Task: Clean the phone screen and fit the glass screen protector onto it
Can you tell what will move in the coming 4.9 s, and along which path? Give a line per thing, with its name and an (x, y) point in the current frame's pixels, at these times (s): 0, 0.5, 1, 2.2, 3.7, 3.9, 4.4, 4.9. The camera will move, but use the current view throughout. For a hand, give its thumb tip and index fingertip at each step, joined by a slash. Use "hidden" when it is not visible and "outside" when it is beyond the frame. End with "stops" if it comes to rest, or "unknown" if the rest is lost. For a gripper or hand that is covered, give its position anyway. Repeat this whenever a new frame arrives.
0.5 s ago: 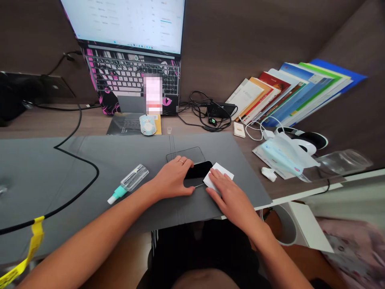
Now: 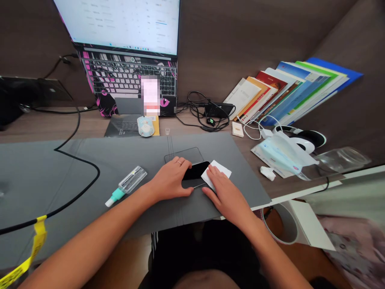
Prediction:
white folded cleaning wipe: (217, 175) (217, 176) (217, 177) (182, 178) (216, 178) (213, 172) (210, 170) (192, 173)
left hand: (191, 187)/(189, 172) (191, 187)/(189, 173) (189, 178)/(189, 169) (175, 159)/(176, 165) (187, 165)/(187, 169) (187, 163)/(187, 168) (177, 153)/(180, 156) (176, 151)/(179, 155)
right hand: (202, 188)/(203, 169) (209, 188)/(208, 172) (207, 188)/(206, 172) (168, 203)/(172, 174) (207, 194)/(206, 173) (203, 187)/(204, 167) (197, 189)/(201, 164) (179, 198)/(182, 170)

